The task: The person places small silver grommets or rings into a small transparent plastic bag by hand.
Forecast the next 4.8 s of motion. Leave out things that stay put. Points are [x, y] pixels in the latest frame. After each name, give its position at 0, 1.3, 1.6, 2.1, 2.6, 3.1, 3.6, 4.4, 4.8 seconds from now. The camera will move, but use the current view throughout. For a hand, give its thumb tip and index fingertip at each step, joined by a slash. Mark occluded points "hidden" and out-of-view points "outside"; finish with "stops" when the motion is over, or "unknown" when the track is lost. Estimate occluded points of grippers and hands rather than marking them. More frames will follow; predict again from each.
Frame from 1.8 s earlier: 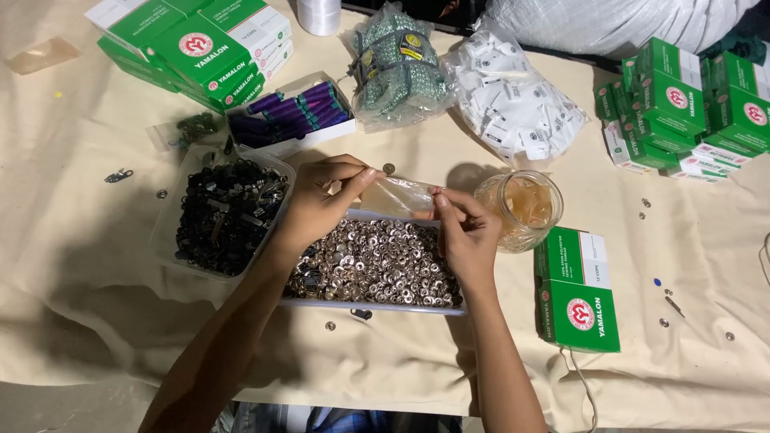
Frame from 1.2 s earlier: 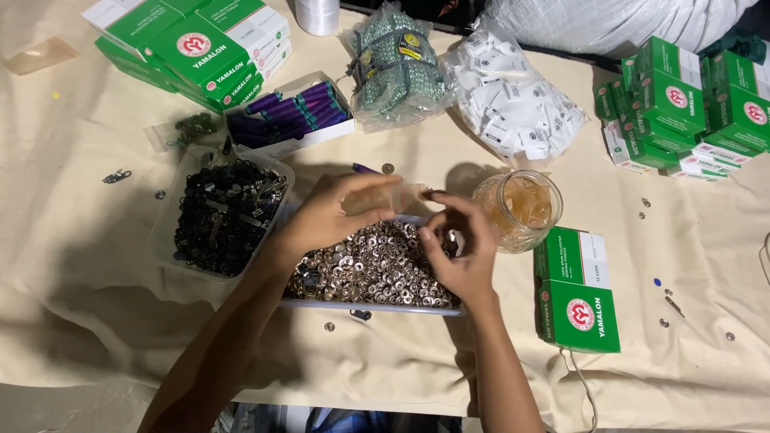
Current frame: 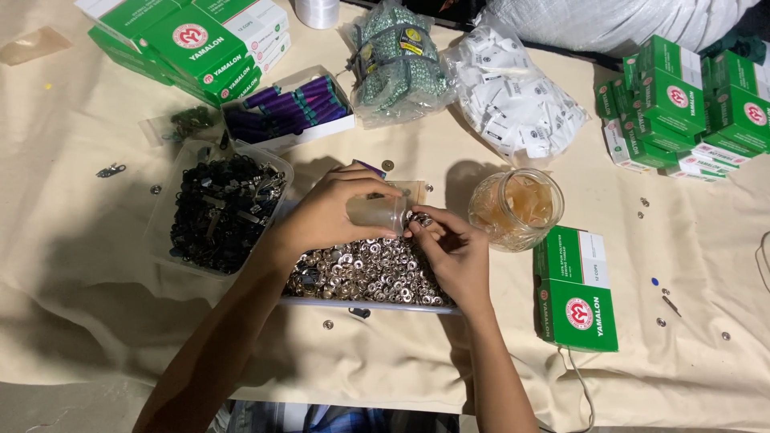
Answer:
small transparent plastic bag: [377, 212] [379, 220] [381, 220] [378, 196] [378, 196] [383, 216] [384, 224] stops
bunch of silver grommets: hidden hidden hidden hidden [412, 238] [424, 221] [422, 230] stops
left hand: [394, 237]/[400, 198] [395, 247]/[403, 208] [396, 243]/[404, 207] [385, 204]/[400, 174] [374, 189]/[398, 175] [400, 245]/[415, 193] [396, 257]/[409, 209] [402, 259]/[412, 215] [403, 259]/[412, 216]
right hand: [416, 228]/[416, 210] [408, 231]/[421, 199] [441, 228]/[433, 207] [431, 224]/[432, 217] [417, 247]/[405, 236] [428, 227]/[428, 211] [419, 236]/[426, 223] [418, 236]/[418, 229] [431, 232]/[417, 225]

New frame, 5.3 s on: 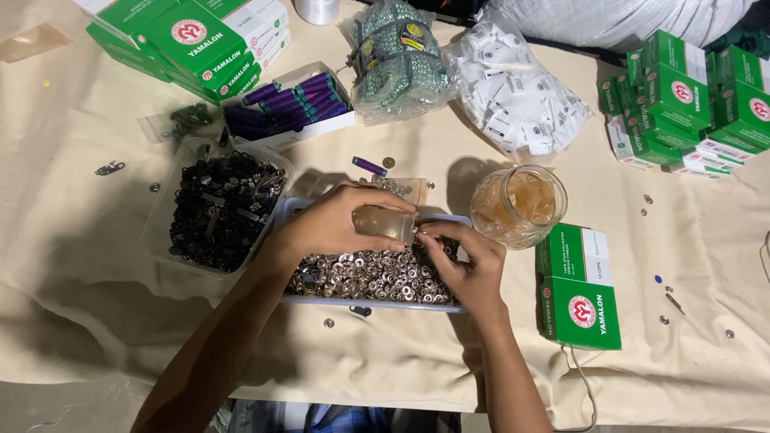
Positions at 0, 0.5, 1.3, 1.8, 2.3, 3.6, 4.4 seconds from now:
small transparent plastic bag: [384, 224] [383, 206] [378, 198] [373, 221] [374, 223] [374, 222] [375, 210]
left hand: [402, 255]/[413, 213] [399, 213]/[416, 196] [389, 206]/[401, 178] [388, 251]/[402, 196] [390, 254]/[400, 203] [390, 254]/[402, 207] [375, 200]/[393, 196]
right hand: [425, 233]/[424, 229] [417, 233]/[418, 211] [391, 242]/[384, 230] [425, 222]/[415, 205] [402, 234]/[403, 222] [412, 230]/[410, 225] [424, 228]/[426, 221]

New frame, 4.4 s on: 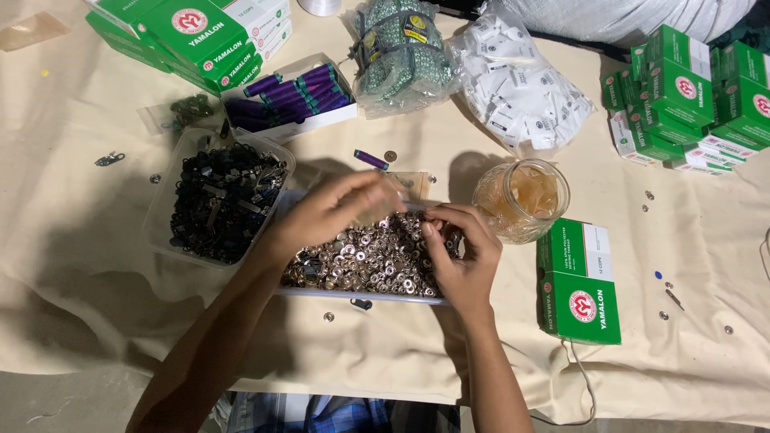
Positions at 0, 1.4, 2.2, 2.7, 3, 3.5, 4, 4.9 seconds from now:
small transparent plastic bag: [378, 202] [377, 220] [380, 225] [382, 226] [384, 228] [384, 229] [379, 223] [369, 188]
left hand: [378, 192]/[396, 188] [394, 253]/[406, 196] [394, 259]/[409, 209] [398, 257]/[410, 209] [399, 261]/[413, 216] [398, 258]/[412, 215] [395, 242]/[409, 210] [380, 205]/[396, 177]
right hand: [427, 220]/[429, 213] [424, 225]/[429, 217] [415, 225]/[420, 211] [416, 230]/[419, 225] [423, 230]/[424, 225] [421, 232]/[429, 234] [410, 233]/[409, 226] [391, 236]/[391, 225]

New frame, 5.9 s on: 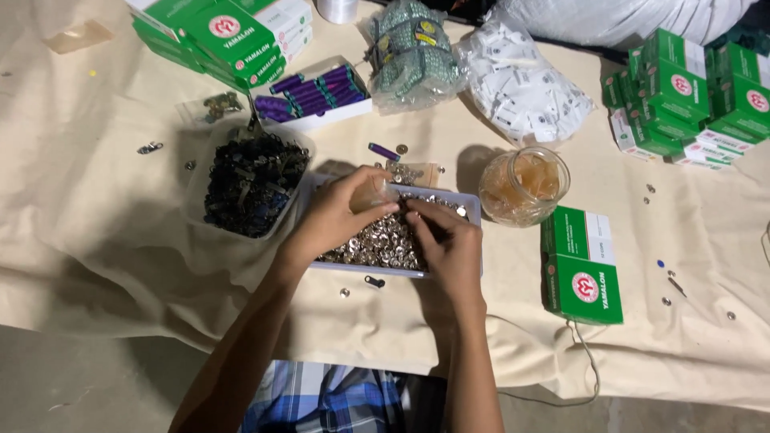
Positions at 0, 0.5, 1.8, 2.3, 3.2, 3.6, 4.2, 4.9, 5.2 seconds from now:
small transparent plastic bag: [373, 195] [384, 204] [388, 219] [389, 223] [375, 199] [372, 218] [374, 227] stops
bunch of silver grommets: [405, 207] [424, 211] [418, 219] [415, 225] hidden hidden hidden hidden hidden
bunch of silver grommets: hidden hidden hidden hidden hidden [418, 214] [409, 226] [416, 229] [415, 229]
left hand: [388, 208]/[393, 174] [402, 223]/[400, 187] [404, 243]/[410, 204] [406, 246]/[414, 208] [374, 206]/[389, 180] [385, 244]/[391, 197] [390, 248]/[400, 205] [390, 259]/[401, 212] [390, 258]/[401, 210]
right hand: [410, 216]/[405, 202] [420, 216]/[422, 199] [416, 226]/[416, 211] [410, 232]/[413, 224] [404, 236]/[398, 225] [415, 216]/[415, 208] [402, 230]/[400, 218] [407, 230]/[407, 217] [408, 232]/[409, 215]

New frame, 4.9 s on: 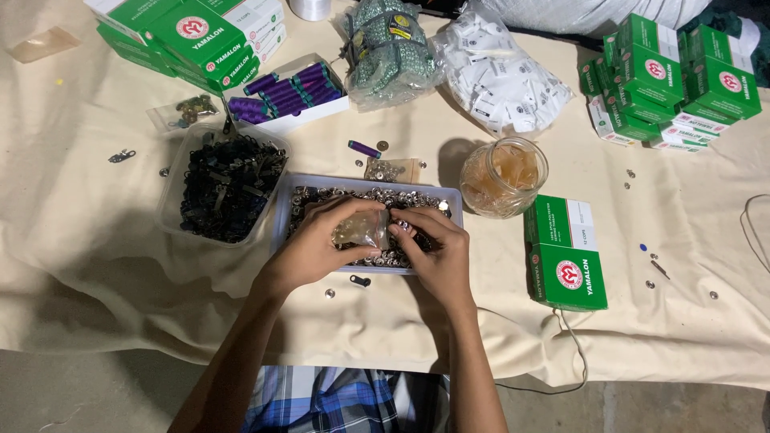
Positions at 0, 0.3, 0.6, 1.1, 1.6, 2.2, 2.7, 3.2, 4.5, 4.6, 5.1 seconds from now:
small transparent plastic bag: [362, 229] [362, 230] [362, 228] [362, 229] [362, 219] [324, 196] [322, 192] [343, 197] [368, 222] stops
left hand: [377, 256]/[385, 208] [377, 256]/[385, 206] [376, 248]/[383, 207] [377, 250]/[386, 210] [376, 233]/[383, 192] [333, 191]/[326, 165] [324, 185]/[319, 161] [363, 224]/[350, 166] [378, 235]/[381, 202] [380, 238]/[384, 203] [384, 240]/[389, 200]
right hand: [393, 226]/[392, 212] [394, 228]/[394, 210] [388, 233]/[390, 217] [388, 232]/[388, 223] [402, 221]/[391, 208] [374, 249]/[370, 222] [391, 223]/[388, 214] [397, 221]/[395, 209] [398, 221]/[398, 208] stops

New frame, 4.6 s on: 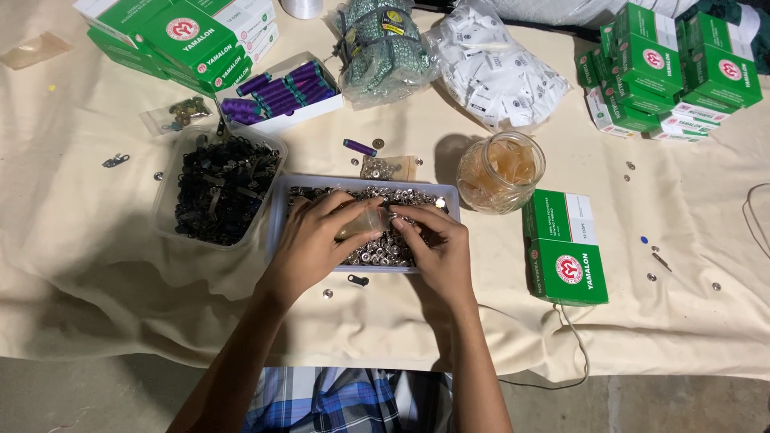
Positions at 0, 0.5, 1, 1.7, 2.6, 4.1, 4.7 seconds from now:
small transparent plastic bag: [363, 221] [362, 224] [365, 224] [366, 225] [363, 224] [325, 192] [325, 188]
left hand: [375, 237]/[378, 201] [379, 239]/[383, 198] [379, 240]/[384, 196] [377, 242]/[382, 203] [379, 240]/[380, 204] [330, 184]/[336, 188] [327, 188]/[341, 170]
right hand: [394, 219]/[390, 206] [391, 222]/[393, 201] [396, 216]/[393, 209] [410, 215]/[399, 199] [391, 227]/[393, 212] [385, 232]/[387, 211] [380, 253]/[381, 223]

